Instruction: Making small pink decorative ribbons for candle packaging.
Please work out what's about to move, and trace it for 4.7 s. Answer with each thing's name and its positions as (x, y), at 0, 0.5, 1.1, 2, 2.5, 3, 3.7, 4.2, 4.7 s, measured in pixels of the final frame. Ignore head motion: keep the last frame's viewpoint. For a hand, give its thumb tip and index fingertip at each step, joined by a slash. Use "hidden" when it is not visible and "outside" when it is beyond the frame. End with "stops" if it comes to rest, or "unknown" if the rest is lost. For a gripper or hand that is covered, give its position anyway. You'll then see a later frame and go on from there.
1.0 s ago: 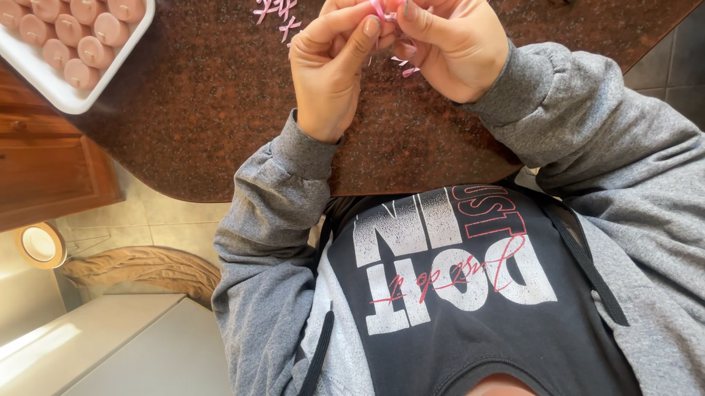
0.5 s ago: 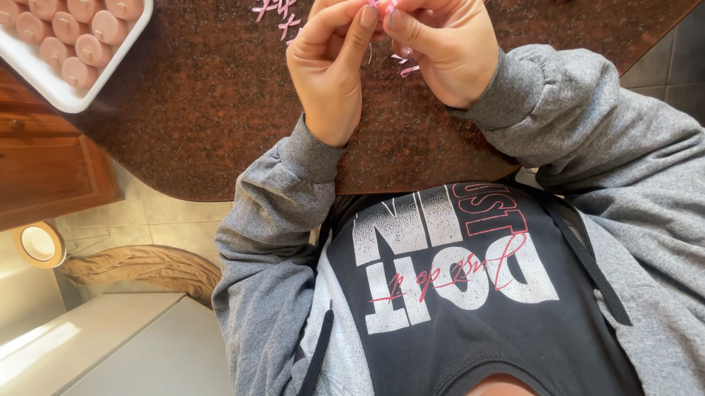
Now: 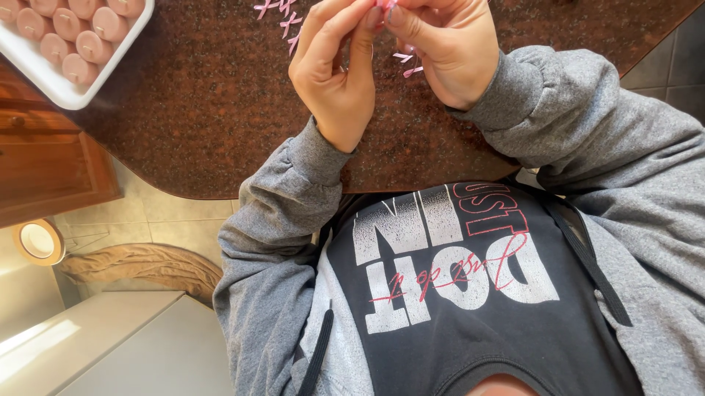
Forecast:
thin pink satin ribbon: (384, 8) (379, 13) (387, 29) (414, 118) (410, 115) (399, 119) (409, 118) stops
left hand: (369, 14)/outside (363, 16)/(368, 14) (375, 39)/(380, 42) (405, 137)/(399, 118) (409, 131)/(404, 115) (396, 124)/(398, 122) (399, 139)/(397, 137) (383, 129)/(379, 131) (405, 129)/(401, 126)
right hand: (393, 14)/(390, 12) (395, 4)/(400, 14) (392, 30)/(378, 17) (415, 109)/(422, 109) (414, 117)/(431, 104) (402, 114)/(405, 107) (411, 106)/(414, 106) (418, 129)/(408, 121) (410, 128)/(405, 105)

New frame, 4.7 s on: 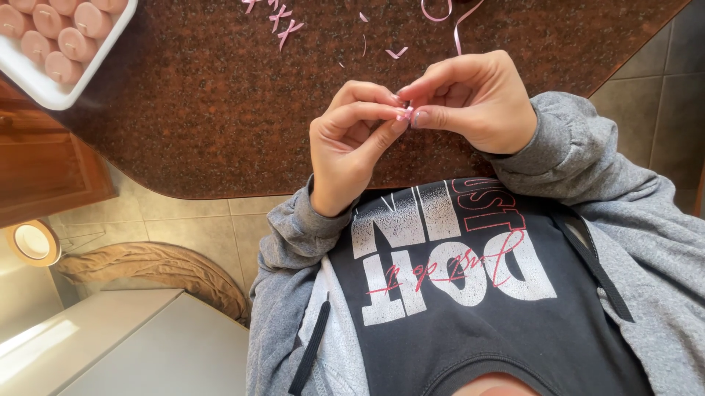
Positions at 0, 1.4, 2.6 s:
thin pink satin ribbon: (407, 111) (411, 92) (402, 101)
left hand: (405, 121)/(402, 119) (403, 104)/(401, 106) (394, 108)/(394, 108)
right hand: (409, 121)/(404, 96) (405, 92)/(419, 99) (408, 109)/(407, 103)

